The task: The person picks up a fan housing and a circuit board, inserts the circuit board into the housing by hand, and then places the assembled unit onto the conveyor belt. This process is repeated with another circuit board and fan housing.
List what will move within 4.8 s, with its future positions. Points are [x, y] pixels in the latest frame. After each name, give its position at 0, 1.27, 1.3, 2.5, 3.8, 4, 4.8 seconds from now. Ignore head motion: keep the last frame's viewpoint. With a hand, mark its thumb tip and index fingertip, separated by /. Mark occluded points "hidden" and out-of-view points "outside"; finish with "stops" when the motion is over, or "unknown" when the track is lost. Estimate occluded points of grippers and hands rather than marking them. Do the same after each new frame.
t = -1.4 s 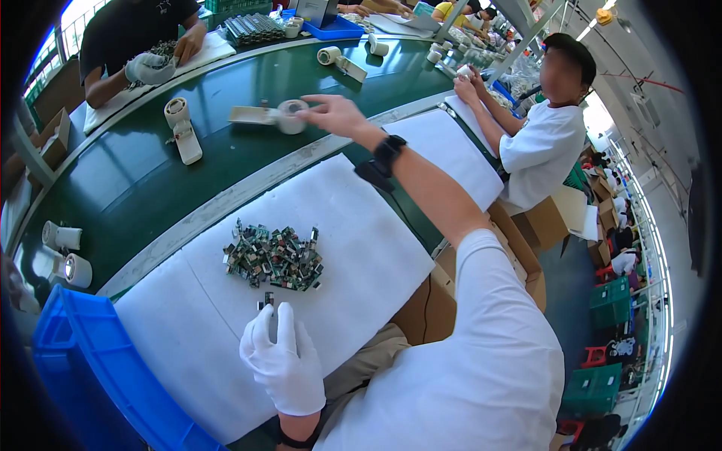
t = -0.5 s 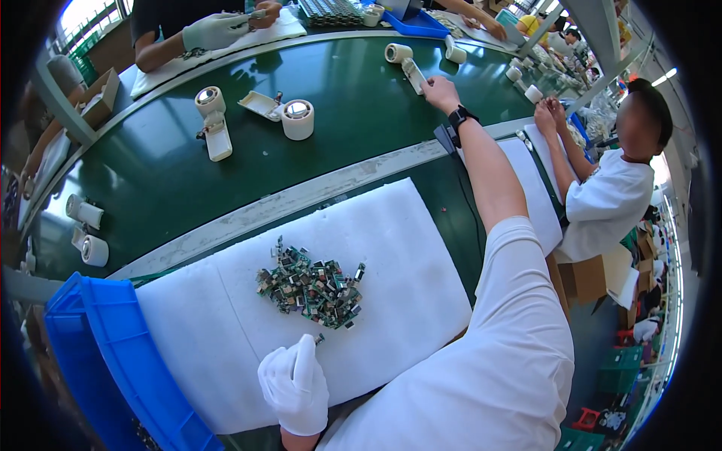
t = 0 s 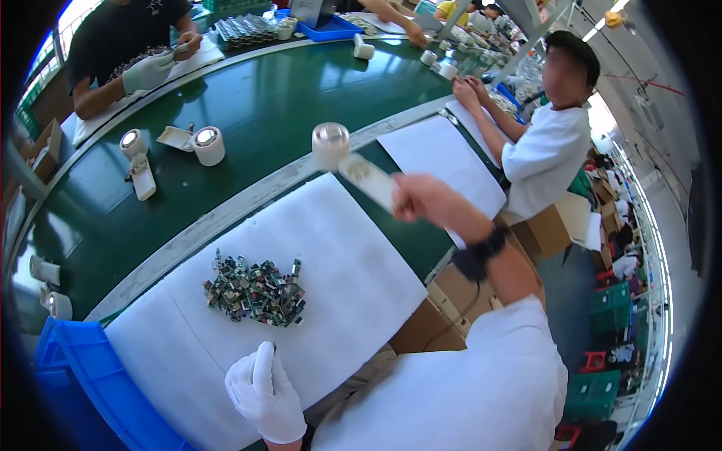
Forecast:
white handheld fan housing: [350, 165] [363, 305] [361, 304] [346, 314] [340, 335] [347, 330] [350, 337]
small green circuit board: [274, 347] hidden hidden [325, 344] [339, 346] [343, 348] [342, 352]
left hand: [275, 364]/[270, 346] [355, 372]/[367, 351] [354, 372]/[366, 352] [325, 356]/[315, 336] [332, 361]/[329, 340] [337, 366]/[334, 348] [340, 364]/[336, 350]
right hand: [392, 188]/[392, 203] [350, 334]/[342, 325] [349, 332]/[342, 324] [355, 325]/[338, 318] [351, 346]/[351, 337] [351, 352]/[353, 343] [350, 348]/[344, 339]

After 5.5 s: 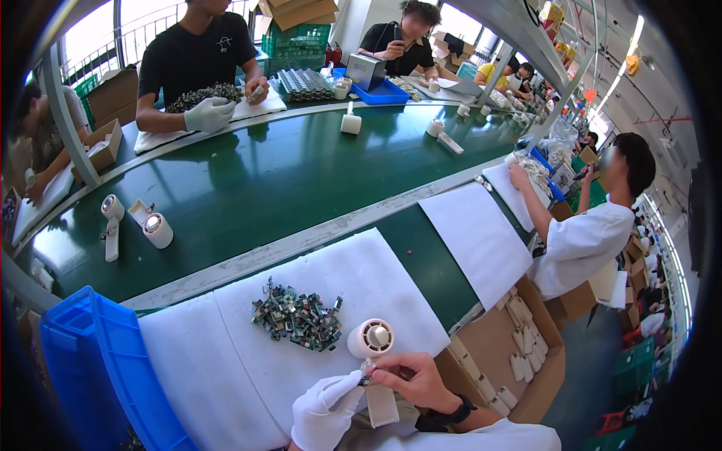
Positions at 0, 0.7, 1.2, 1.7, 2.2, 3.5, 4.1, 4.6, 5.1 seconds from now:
white handheld fan housing: [376, 365] [375, 358] [375, 359] [376, 360] [376, 360] [371, 357] [371, 357] [367, 360] [388, 242]
small green circuit board: [364, 381] [363, 369] [363, 369] [363, 369] hidden [363, 368] [359, 369] [359, 373] [374, 251]
left hand: [360, 392]/[359, 376] [356, 379]/[354, 360] stops
right hand: [376, 376]/[369, 369] [379, 365]/[374, 361] [382, 386]/[376, 382] [378, 387]/[374, 381] [377, 372]/[378, 368] [368, 376]/[367, 367] [363, 376]/[369, 342] [374, 361]/[379, 325] [394, 232]/[377, 204]

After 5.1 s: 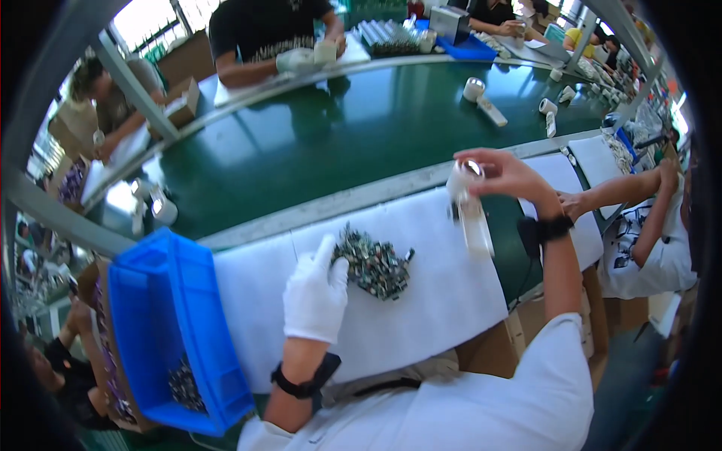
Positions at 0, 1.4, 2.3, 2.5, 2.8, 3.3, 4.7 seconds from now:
white handheld fan housing: [468, 204] [219, 168] stops
white handheld fan housing: [483, 99] [464, 107] [452, 137] [453, 137] [448, 139] [448, 146] [445, 259]
small green circuit board: hidden [377, 326] [377, 326] [377, 326] [377, 326] [377, 326] [421, 318]
left hand: [342, 266]/[333, 242] [318, 314]/[304, 298] [330, 315]/[326, 292] [330, 313]/[322, 289] [346, 306]/[339, 280] [367, 338]/[376, 321] [410, 333]/[419, 316]
right hand: [475, 195]/[461, 162] [466, 131]/[485, 123] [457, 170]/[476, 159] [458, 172]/[475, 159] [454, 173]/[471, 158] [458, 170]/[473, 153] [445, 318]/[441, 292]

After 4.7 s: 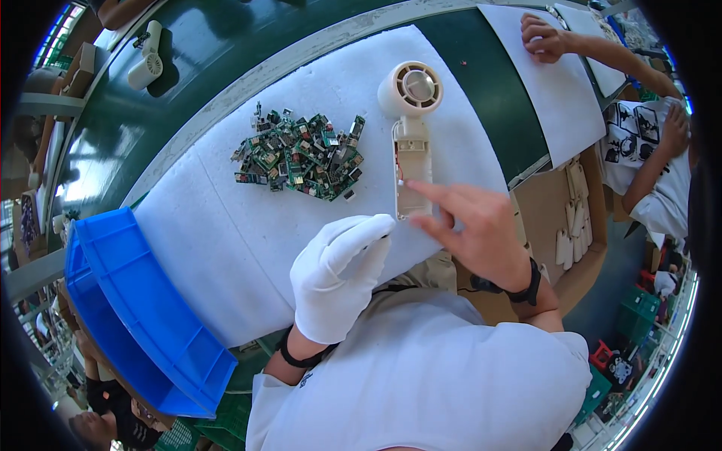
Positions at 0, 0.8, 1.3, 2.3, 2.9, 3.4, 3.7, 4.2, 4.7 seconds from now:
white handheld fan housing: [412, 131] [399, 153] [384, 162] [392, 201] [399, 202] [402, 204] [401, 206] [402, 212] [393, 202]
small green circuit board: [387, 235] [410, 252] [402, 256] [367, 226] [348, 228] [365, 234] [366, 237] [372, 243] [363, 233]
left hand: [379, 244]/[386, 223] [391, 256]/[402, 235] [389, 267]/[399, 243] [352, 241]/[354, 217] [360, 239]/[352, 209] [369, 243]/[364, 214] [368, 247]/[365, 217] [373, 254]/[373, 229] [360, 244]/[354, 217]
right hand: [425, 212]/[413, 179] [394, 194]/[384, 184] [367, 190]/[371, 182] [380, 230]/[378, 222] [389, 225]/[384, 221] [393, 229]/[391, 223] [393, 235]/[390, 225] [395, 240]/[393, 230] [387, 237]/[376, 223]

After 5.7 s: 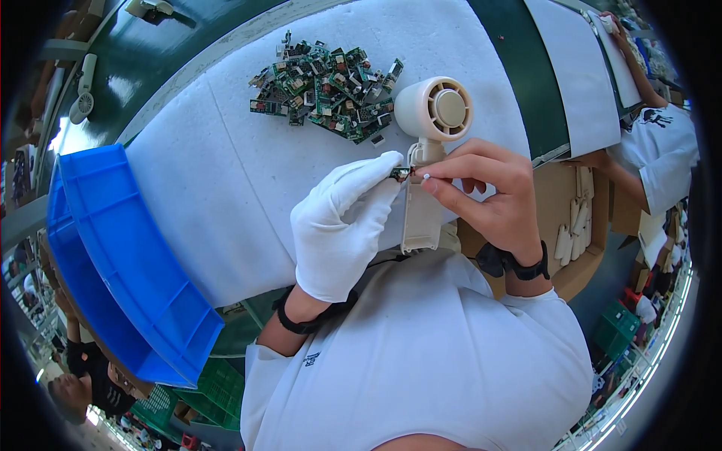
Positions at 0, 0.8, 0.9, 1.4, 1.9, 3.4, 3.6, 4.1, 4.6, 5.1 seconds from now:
white handheld fan housing: [429, 151] [429, 158] [429, 157] [434, 154] [432, 160] [413, 161] [413, 159] [416, 159] stops
small green circuit board: [400, 174] [451, 208] [450, 208] [451, 179] [449, 199] [464, 166] [463, 164] [458, 160] [452, 162] [449, 162]
left hand: [391, 190]/[391, 155] [387, 200]/[394, 172] [387, 200]/[393, 171] [390, 190]/[393, 156] stops
right hand: [433, 189]/[423, 175] [409, 193]/[407, 178] [408, 192]/[405, 178] [406, 181]/[407, 165] [410, 184]/[410, 167] [400, 184]/[404, 170] [401, 182]/[405, 169] [401, 183]/[408, 168] [406, 182]/[411, 167] [408, 178]/[413, 166]

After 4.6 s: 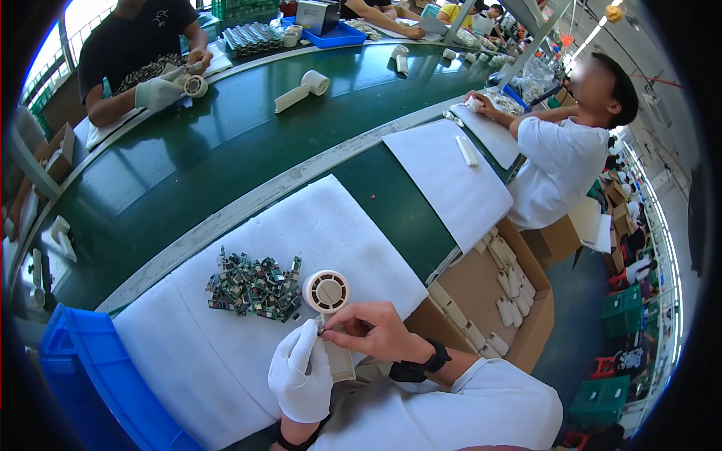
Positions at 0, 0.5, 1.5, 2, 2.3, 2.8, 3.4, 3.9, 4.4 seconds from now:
white handheld fan housing: [332, 319] [330, 319] [325, 318] [307, 125] [269, 130] stops
white handheld fan housing: [302, 90] [302, 90] [302, 90] [302, 90] [302, 90] [250, 97] [340, 264] [342, 287] [344, 288]
small green circuit board: [320, 329] [320, 329] hidden hidden hidden hidden [234, 131] stops
left hand: [315, 341]/[311, 324] [316, 342]/[312, 324] [321, 343]/[316, 321] [301, 326]/[290, 303] [290, 331]/[283, 311] [288, 331]/[283, 311] [291, 333]/[286, 312] [285, 328]/[277, 307] [280, 339]/[269, 317]
right hand: [327, 338]/[327, 327] [327, 336]/[328, 326] [334, 309]/[320, 264] [309, 120]/[328, 103] [271, 111]/[275, 92] [247, 117]/[243, 110] [368, 285]/[345, 294] [351, 314]/[333, 303] [341, 307]/[337, 302]

